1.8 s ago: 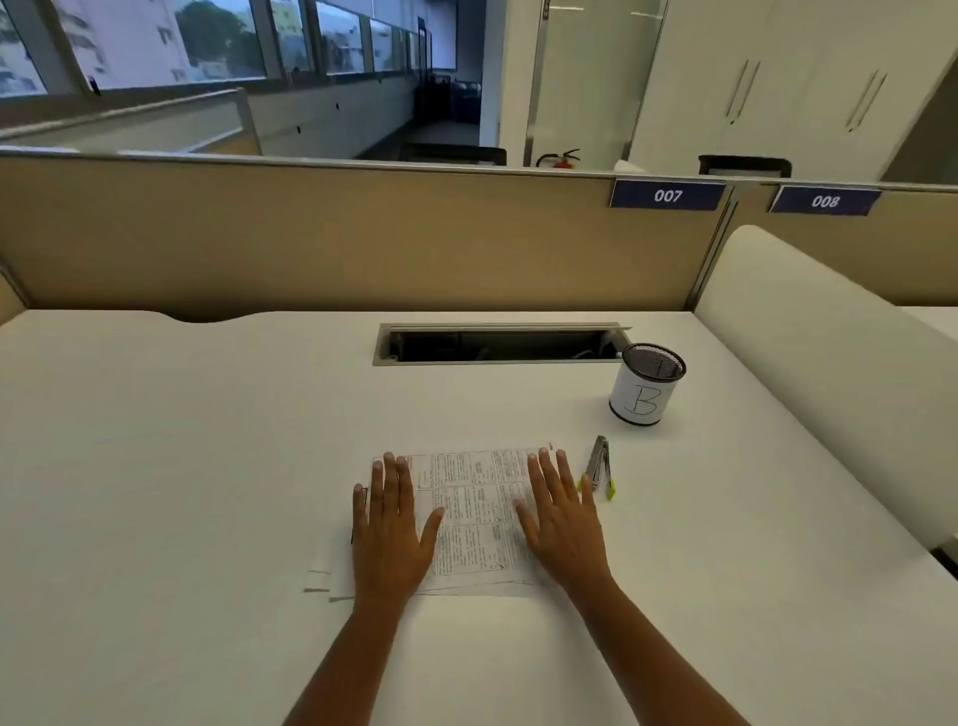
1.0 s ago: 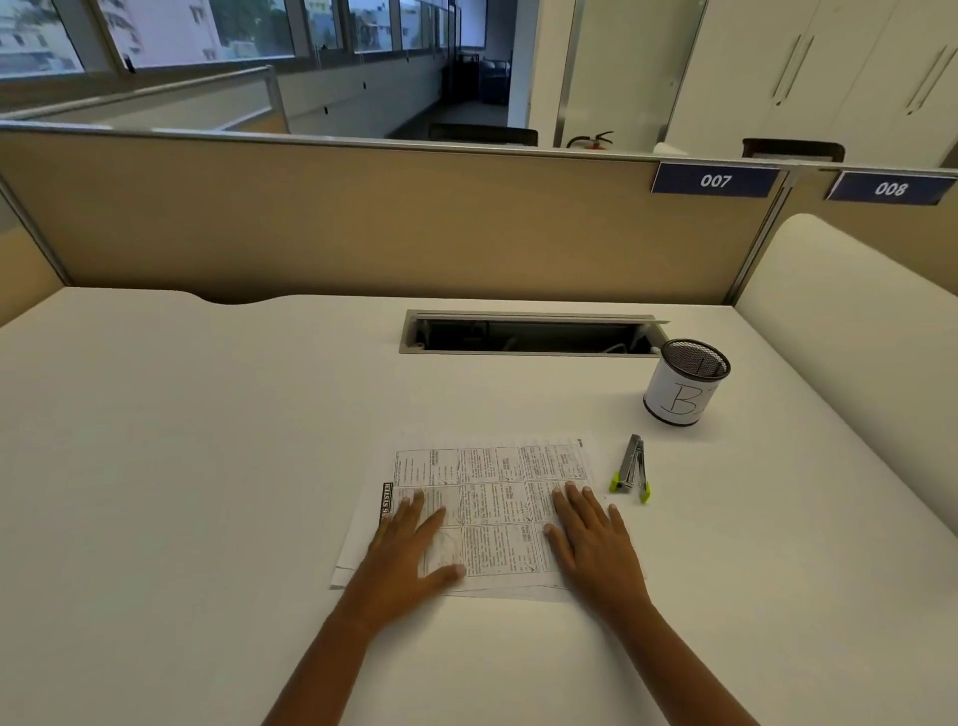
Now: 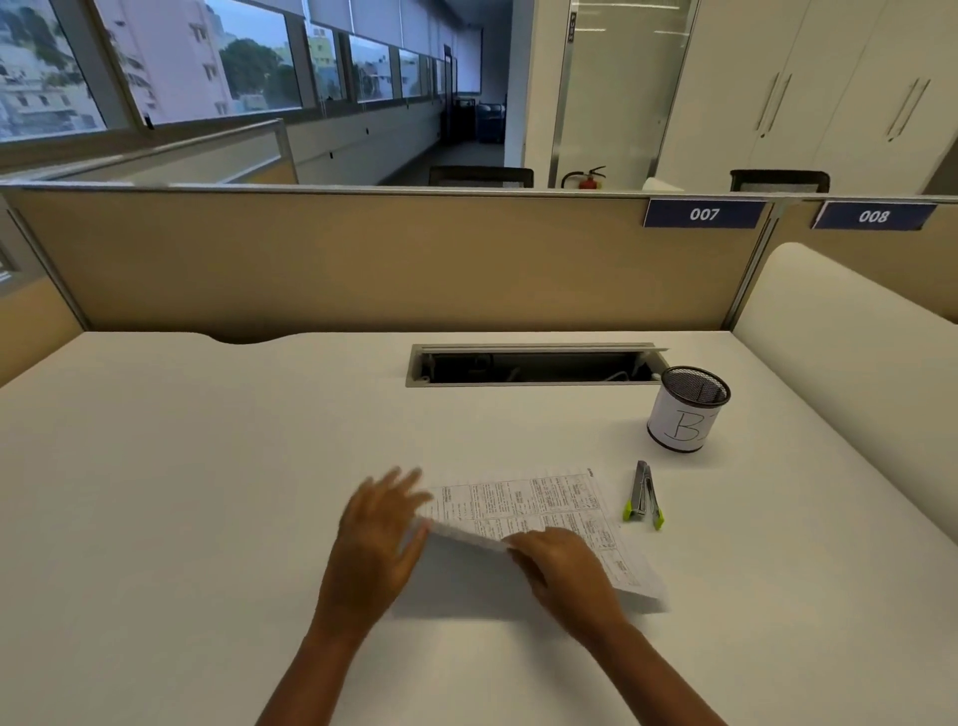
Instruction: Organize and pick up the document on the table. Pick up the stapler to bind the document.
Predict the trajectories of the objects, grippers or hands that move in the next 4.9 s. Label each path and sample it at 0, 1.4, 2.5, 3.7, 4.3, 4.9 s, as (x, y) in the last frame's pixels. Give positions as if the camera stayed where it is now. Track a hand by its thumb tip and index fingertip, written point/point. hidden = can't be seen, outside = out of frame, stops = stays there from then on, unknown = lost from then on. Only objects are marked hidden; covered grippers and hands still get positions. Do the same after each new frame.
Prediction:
stack of printed paper sheets: (524, 516) (510, 484) (461, 490) (524, 480) (510, 517) (497, 532)
silver stapler with green tips: (644, 495) (644, 495) (644, 495) (512, 530) (515, 521) (516, 513)
left hand: (426, 509)/(431, 494) (403, 382)/(413, 376) (395, 456)/(391, 450) (468, 491)/(470, 500) (474, 479)/(467, 473) (472, 476)/(465, 469)
right hand: (507, 571)/(502, 559) (587, 418)/(585, 410) (612, 507)/(609, 477) (495, 498)/(490, 514) (493, 488)/(490, 504) (496, 477)/(486, 501)

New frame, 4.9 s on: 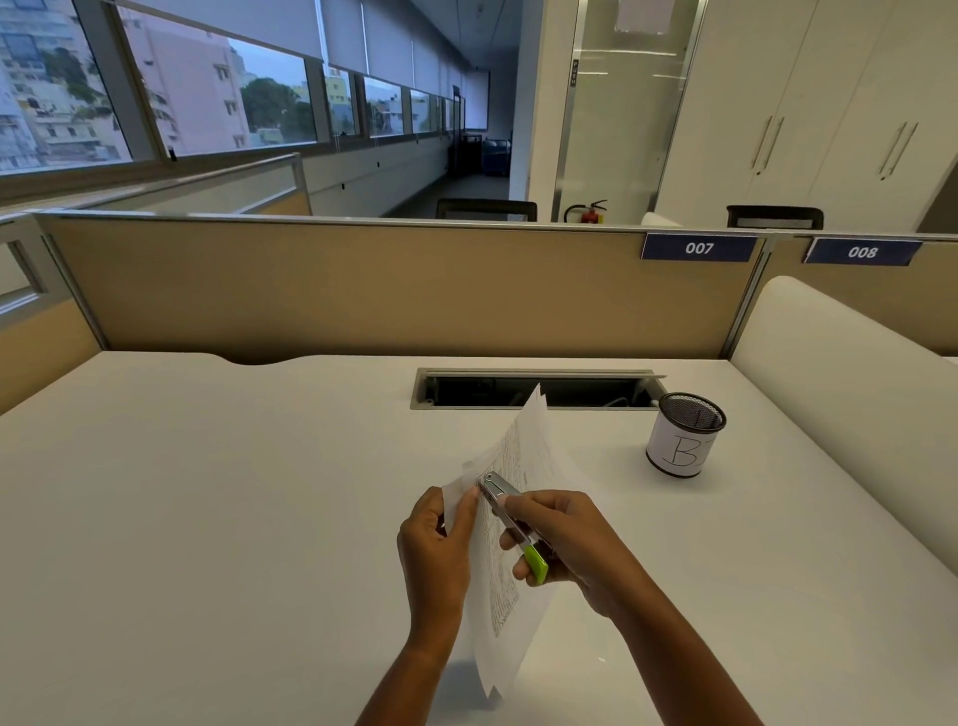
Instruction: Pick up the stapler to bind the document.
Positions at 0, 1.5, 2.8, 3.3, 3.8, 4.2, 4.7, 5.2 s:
stack of printed paper sheets: (497, 546) (506, 546) (501, 566) (503, 564) (502, 568) (500, 566) (521, 587) (529, 606)
silver stapler with green tips: (515, 527) (551, 508) (520, 521) (523, 521) (525, 521) (523, 513) (533, 535) (510, 542)
left hand: (474, 493)/(467, 486) (469, 486)/(469, 495) (475, 486)/(470, 495) (479, 483)/(474, 487) (481, 485)/(476, 489) (480, 478)/(475, 490) (465, 497)/(471, 505) (468, 495)/(479, 498)
right hand: (497, 493)/(487, 517) (531, 482)/(526, 496) (501, 487)/(493, 511) (504, 486)/(495, 509) (504, 487)/(499, 509) (504, 482)/(498, 502) (515, 504)/(513, 523) (492, 508)/(484, 531)

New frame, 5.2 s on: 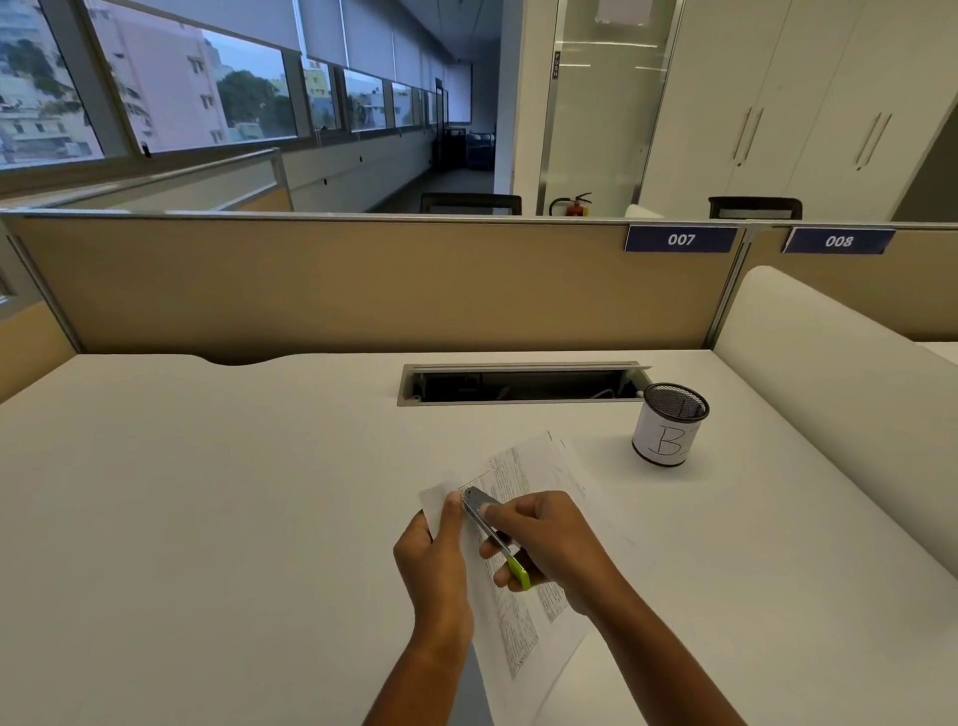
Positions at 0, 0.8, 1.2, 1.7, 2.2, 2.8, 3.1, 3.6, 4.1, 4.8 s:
stack of printed paper sheets: (516, 599) (507, 481) (506, 475) (509, 475) (493, 459) (543, 608) (521, 587) (525, 581) (531, 590) (548, 588)
silver stapler with green tips: (497, 536) (485, 522) (490, 522) (484, 518) (487, 516) (499, 527) (513, 523) (519, 491) (514, 492) (523, 490)
left hand: (454, 491)/(466, 494) (460, 484)/(467, 491) (459, 481)/(470, 488) (456, 480)/(456, 477) (459, 479)/(470, 491) (467, 477)/(469, 479) (462, 472)/(465, 475) (470, 476)/(478, 483) (472, 473)/(479, 479) (488, 480)/(495, 490)
right hand: (479, 503)/(471, 526) (480, 485)/(458, 512) (481, 482)/(462, 508) (479, 479)/(462, 502) (481, 483)/(454, 505) (490, 477)/(475, 502) (492, 486)/(493, 490) (493, 495)/(496, 472) (497, 502)/(491, 476) (515, 489)/(508, 476)

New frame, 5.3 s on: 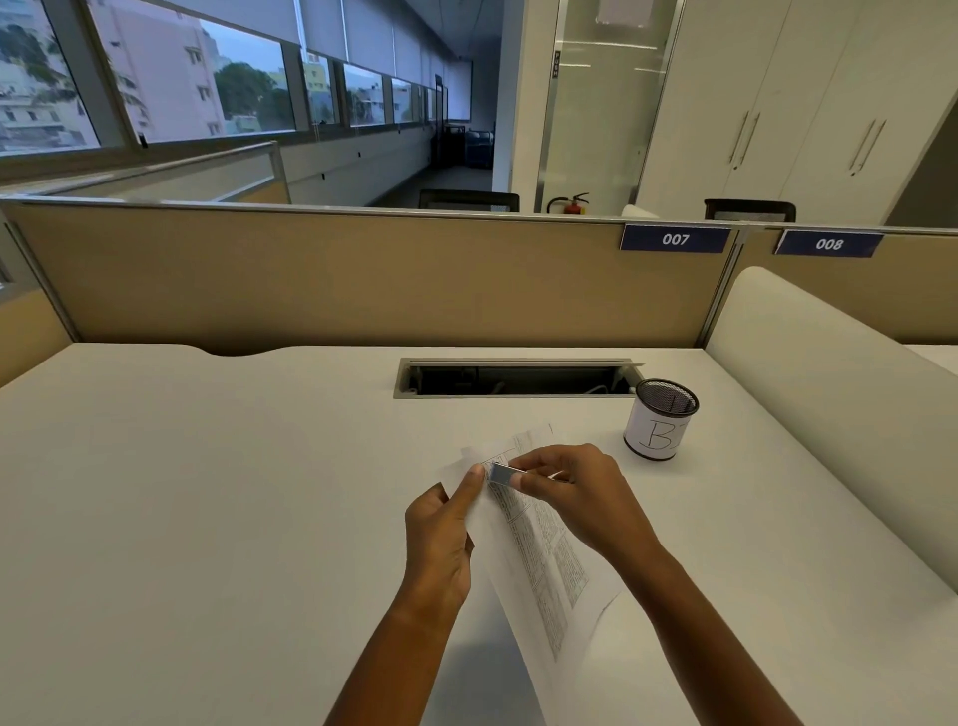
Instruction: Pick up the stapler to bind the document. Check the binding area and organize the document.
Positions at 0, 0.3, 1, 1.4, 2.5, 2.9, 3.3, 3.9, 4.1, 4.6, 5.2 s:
stack of printed paper sheets: (536, 561) (536, 563) (537, 577) (541, 575) (516, 543) (506, 533) (513, 523) (506, 465) (539, 457) (512, 481) (495, 486)
silver stapler with green tips: (512, 476) (506, 474) (510, 474) (506, 472) (532, 470) (627, 537) (625, 532) (641, 548) (647, 554) stops
left hand: (478, 463)/(481, 465) (476, 462)/(478, 464) (471, 453)/(476, 466) (475, 449)/(482, 463) (451, 425)/(457, 437) (443, 444)/(443, 450) (443, 438)/(443, 440) (441, 388)/(442, 394) (441, 350)/(438, 355) (480, 369)/(488, 367) (491, 383)/(499, 383)
right hand: (508, 467)/(505, 458) (504, 467)/(500, 458) (498, 470)/(486, 451) (504, 482)/(491, 457) (520, 478)/(517, 454) (623, 535)/(621, 526) (617, 531)/(624, 516) (497, 458)/(485, 398) (566, 391)/(535, 359) (548, 350)/(540, 315) (495, 392)/(509, 385)

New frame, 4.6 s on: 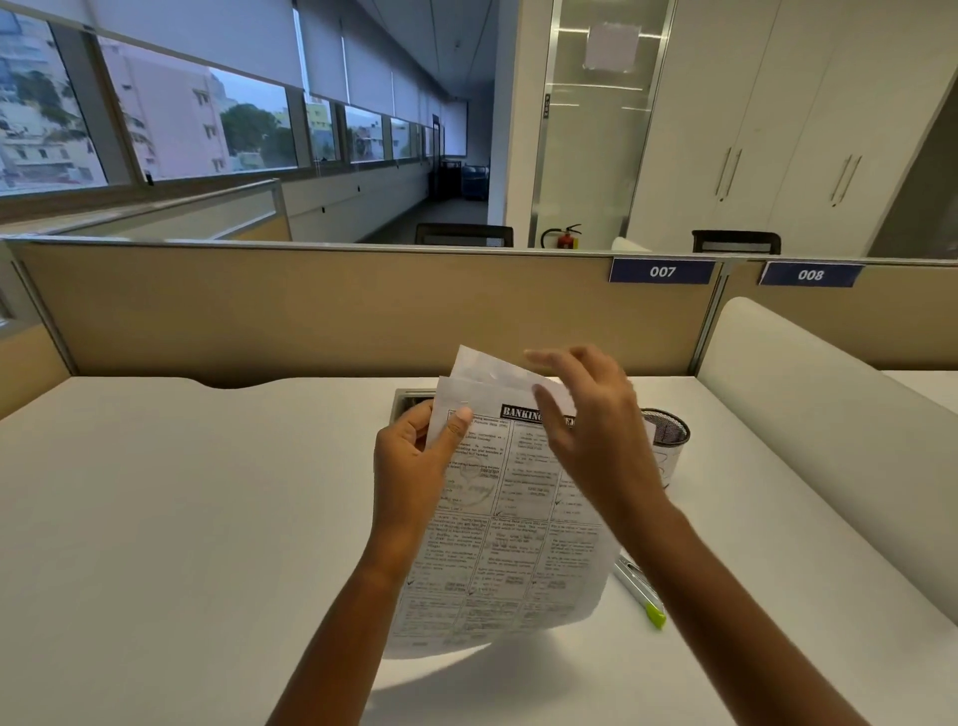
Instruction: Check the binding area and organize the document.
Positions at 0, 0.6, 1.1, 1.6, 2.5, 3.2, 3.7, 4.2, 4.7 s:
stack of printed paper sheets: (501, 516) (484, 521) (492, 538) (494, 533) (477, 449) (500, 448) (505, 445) (509, 445) (502, 493)
left hand: (469, 405)/(477, 404) (480, 419)/(488, 419) (485, 404)/(499, 410) (490, 405)/(496, 403) (397, 391)/(404, 397) (418, 382)/(427, 382) (405, 380)/(414, 381) (449, 455)/(451, 451) (456, 503)/(443, 462)
right hand: (535, 386)/(527, 352) (485, 428)/(498, 420) (482, 410)/(506, 414) (488, 416)/(500, 412) (598, 453)/(588, 464) (678, 418)/(670, 420) (622, 411)/(564, 414) (565, 456)/(562, 443) (552, 469)/(567, 445)

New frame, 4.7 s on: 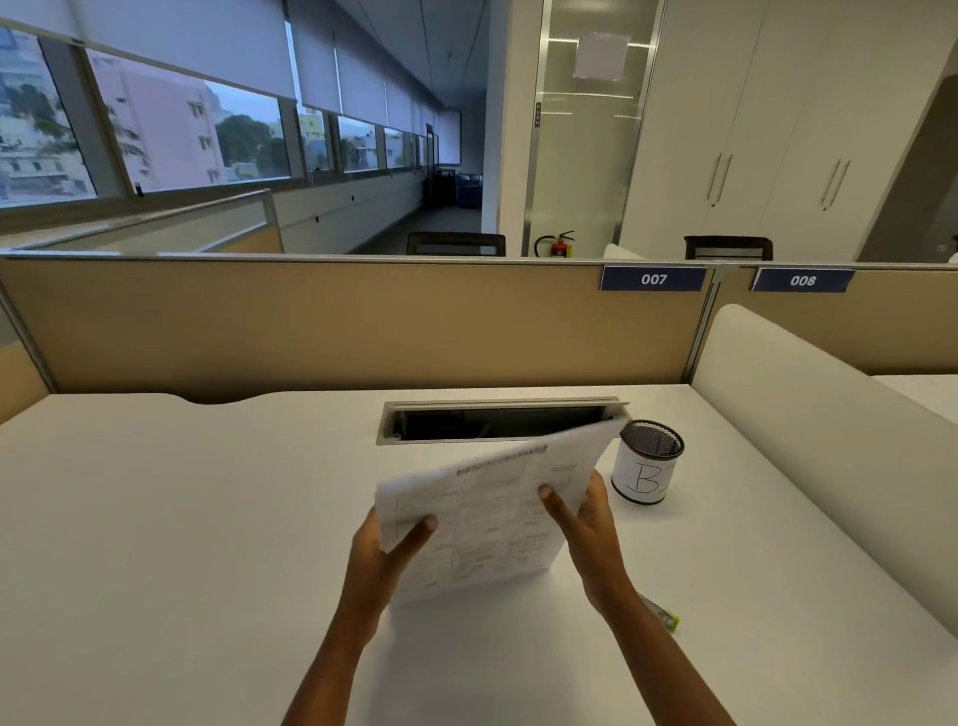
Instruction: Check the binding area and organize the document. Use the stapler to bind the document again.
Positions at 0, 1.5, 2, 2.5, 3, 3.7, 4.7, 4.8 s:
stack of printed paper sheets: (486, 516) (457, 541) (456, 551) (459, 565) (474, 577) (466, 579) stops
silver stapler with green tips: (659, 615) (627, 608) (590, 496) (576, 445) (539, 419) (507, 447) (555, 442) (582, 480)
left hand: (434, 532)/(425, 484) (398, 445)/(413, 445) (400, 450)/(412, 458) (432, 457)/(443, 467) (456, 470)/(464, 476) (462, 477)/(464, 476) (430, 463)/(439, 469) (418, 466)/(429, 472)
right hand: (540, 489)/(556, 463) (619, 595)/(627, 602) (603, 501)/(596, 493) (580, 437)/(553, 438) (526, 442)/(511, 403) (497, 444)/(483, 417) (545, 457)/(557, 419) (569, 492)/(581, 468)

